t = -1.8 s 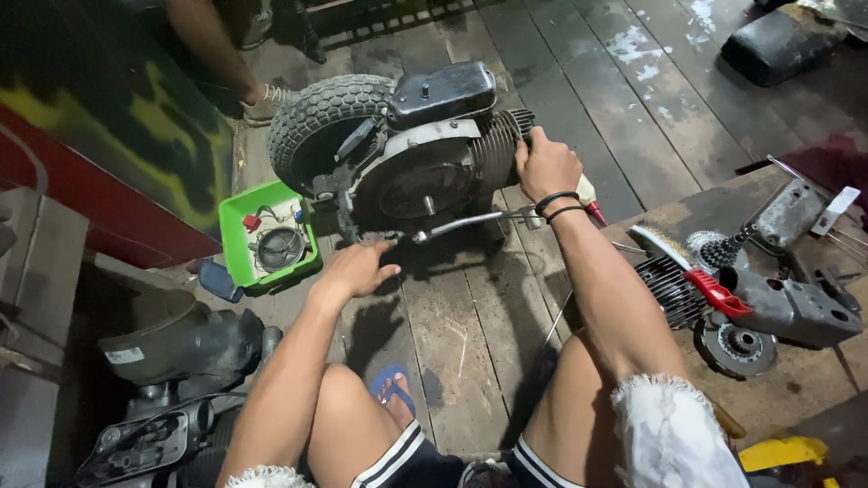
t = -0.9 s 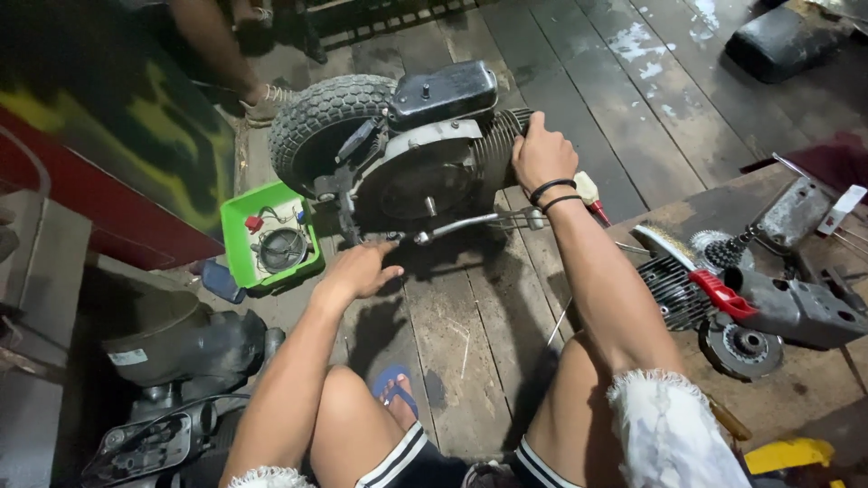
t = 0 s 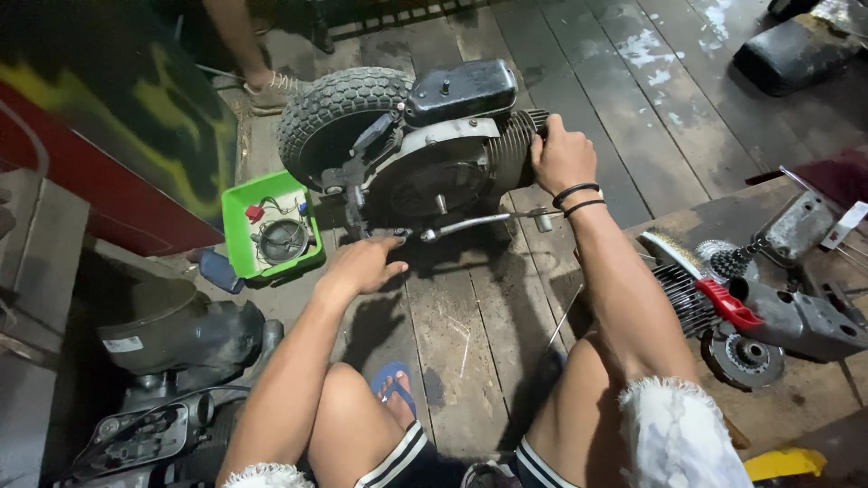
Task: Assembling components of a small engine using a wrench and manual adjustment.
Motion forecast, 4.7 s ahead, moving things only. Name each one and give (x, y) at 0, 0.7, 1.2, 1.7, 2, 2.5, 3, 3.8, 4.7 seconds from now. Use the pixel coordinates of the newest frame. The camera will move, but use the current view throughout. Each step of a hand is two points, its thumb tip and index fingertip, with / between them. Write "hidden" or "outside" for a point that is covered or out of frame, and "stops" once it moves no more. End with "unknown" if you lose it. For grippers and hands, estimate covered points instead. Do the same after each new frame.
thin gray wire cable: (534, 211) (535, 215) (536, 219) (536, 229) (542, 231) (543, 219) (548, 219) (607, 208) (618, 208)

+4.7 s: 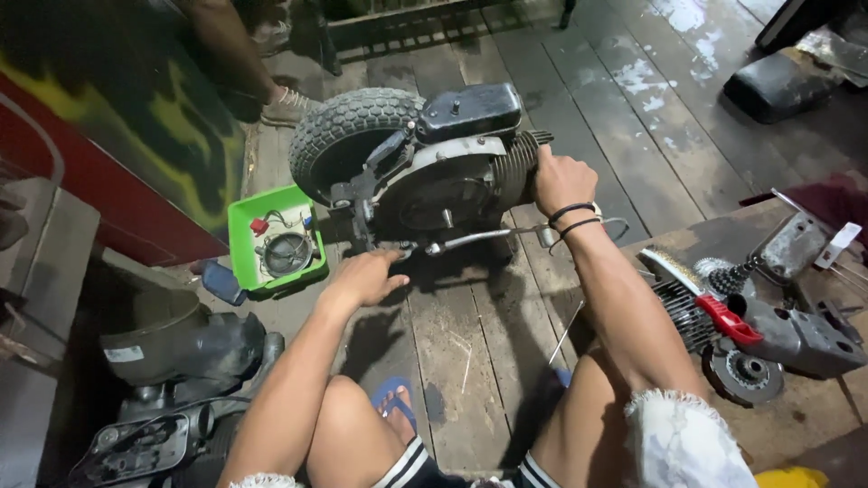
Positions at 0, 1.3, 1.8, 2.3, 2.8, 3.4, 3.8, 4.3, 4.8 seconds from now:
thin gray wire cable: (613, 225) (609, 230) (608, 229) (603, 226) (607, 228) (595, 225) (601, 241) (602, 237) (541, 251)
right hand: (549, 165)/(548, 162) (549, 168)/(546, 165) (548, 172)/(546, 170) (545, 181)/(543, 179) (545, 184)/(544, 182) (543, 196)/(539, 185) (547, 198)/(548, 186) (545, 189)/(551, 179) (537, 197)/(538, 194)

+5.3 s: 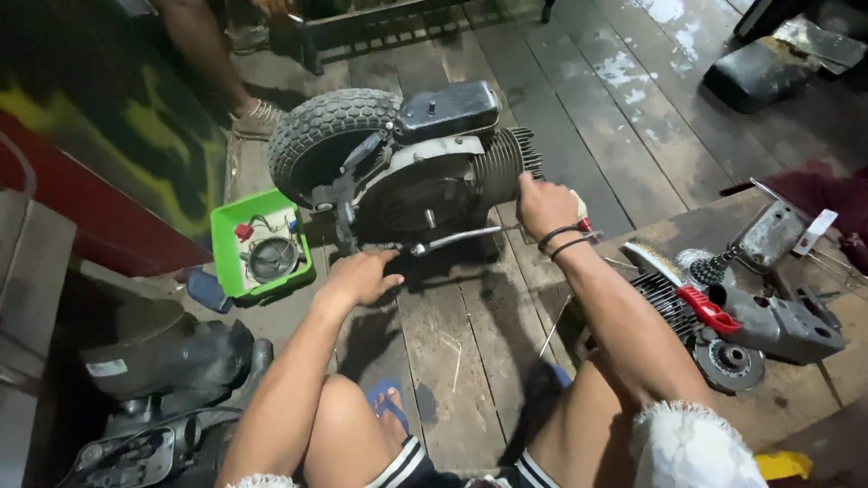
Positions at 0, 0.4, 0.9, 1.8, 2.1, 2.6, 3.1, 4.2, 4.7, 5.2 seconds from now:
thin gray wire cable: (589, 236) (589, 238) (581, 240) (549, 255) (549, 255) (544, 252) (537, 253) (528, 238) (503, 266) (504, 276)
left hand: (397, 277)/(393, 254) (400, 276)/(393, 254) (399, 278)/(395, 256) (397, 276)/(394, 254) (397, 277)/(391, 256) (395, 276)/(388, 254) (393, 276)/(389, 255) (396, 278)/(392, 257) (441, 244)/(445, 208) (446, 255)/(444, 241)
right hand: (529, 188)/(529, 188) (530, 196)/(528, 192) (531, 197)/(530, 197) (531, 204)/(540, 201) (531, 206)/(538, 209) (525, 203)/(533, 216) (525, 201)/(528, 208) (521, 182)/(530, 182) (493, 230)/(486, 222) (474, 246)/(467, 238)

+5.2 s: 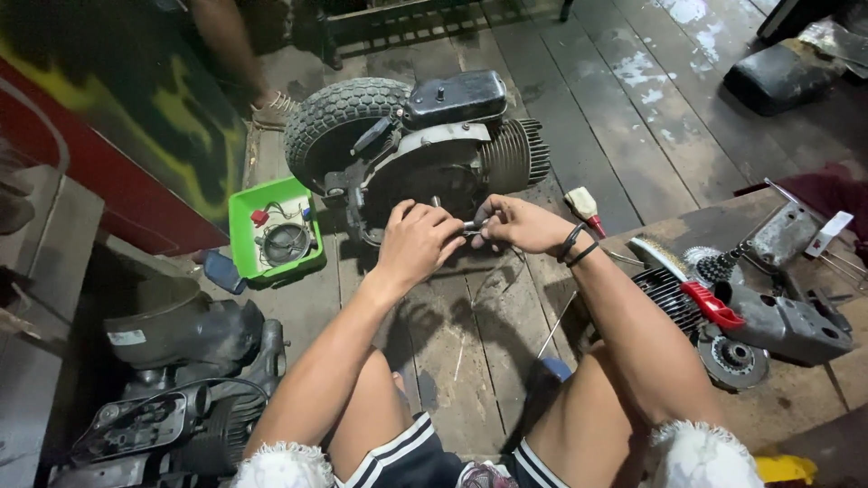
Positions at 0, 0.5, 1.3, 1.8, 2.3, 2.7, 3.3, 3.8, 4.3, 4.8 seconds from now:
thin gray wire cable: (515, 263) (509, 263) (511, 277) (516, 267) (512, 267) (507, 277) (497, 269) (486, 264) (510, 271) (523, 290)
left hand: (459, 240)/(457, 226) (457, 231)/(454, 226) (450, 229)/(448, 219) (453, 238)/(453, 221) (451, 219)/(444, 223) (447, 212)/(441, 220) (446, 233)/(449, 231) (453, 220)/(449, 224) (459, 232)/(459, 228) (460, 262)/(464, 269)
right hand: (487, 232)/(480, 224) (495, 229)/(482, 221) (490, 236)/(488, 232) (487, 227)/(489, 219) (481, 232)/(482, 228) (473, 234)/(472, 228) (479, 236)/(481, 227) (472, 237)/(470, 237) (479, 236)/(484, 232) (478, 253)/(487, 251)

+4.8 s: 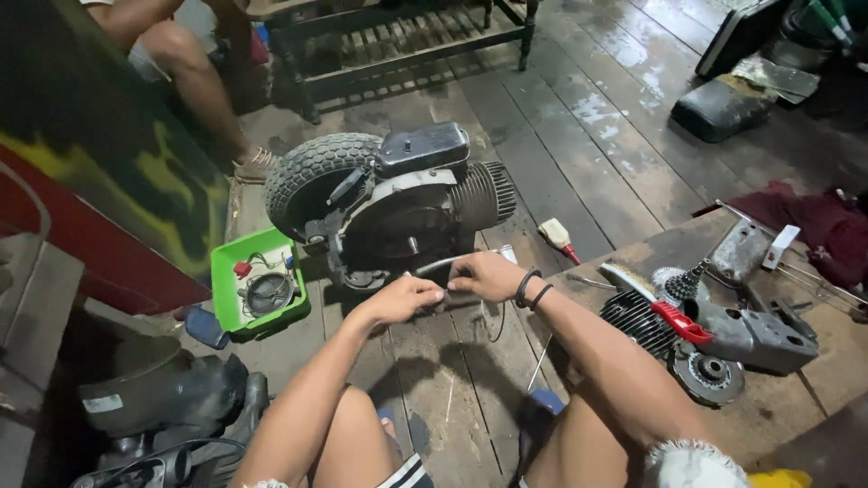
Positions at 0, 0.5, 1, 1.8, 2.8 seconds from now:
thin gray wire cable: (498, 320) (489, 319) (481, 312) (468, 302) (534, 300)
left hand: (435, 297)/(441, 303) (438, 315)/(440, 313) (433, 303)/(431, 303) (429, 263)/(423, 262) (400, 280)/(389, 281)
right hand: (451, 287)/(460, 284) (448, 297)/(452, 297) (449, 291)/(455, 292) (457, 269)/(459, 272) (511, 241)/(513, 246)

